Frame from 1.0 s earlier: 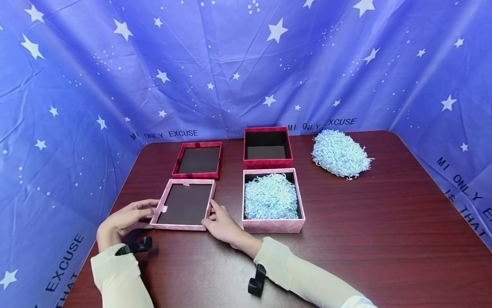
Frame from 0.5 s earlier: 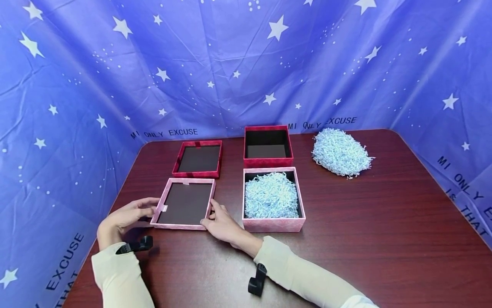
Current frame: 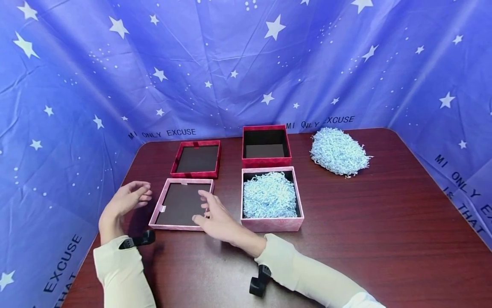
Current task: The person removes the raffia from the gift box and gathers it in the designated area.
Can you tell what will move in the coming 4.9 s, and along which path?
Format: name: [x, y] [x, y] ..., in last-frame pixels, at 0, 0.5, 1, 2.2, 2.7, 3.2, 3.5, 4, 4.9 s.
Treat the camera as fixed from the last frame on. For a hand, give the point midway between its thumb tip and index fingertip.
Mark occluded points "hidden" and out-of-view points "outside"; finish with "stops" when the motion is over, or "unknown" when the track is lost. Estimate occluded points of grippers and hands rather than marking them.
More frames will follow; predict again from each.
clump of light blue shredded raffia: [269, 196] [269, 196] [269, 196] [269, 196] [267, 198] [265, 200] [265, 200] [266, 197] [267, 179]
left hand: [151, 187] [174, 171] [201, 170] [247, 178] stops
right hand: [197, 205] [207, 184] [236, 169] [263, 182] [260, 188] [259, 198] [260, 199] [265, 188] [279, 162]

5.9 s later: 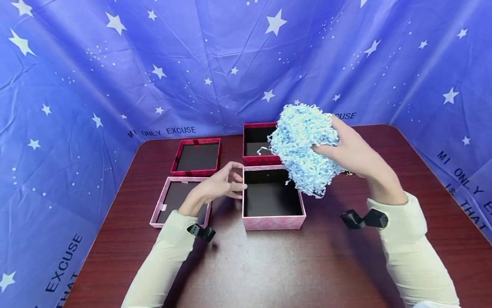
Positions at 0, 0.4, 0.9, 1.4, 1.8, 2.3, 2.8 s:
clump of light blue shredded raffia: [307, 149] [330, 156] [346, 179] [359, 196] [367, 203] stops
right hand: [323, 129] [348, 135] [361, 159] [372, 177] [379, 182] stops

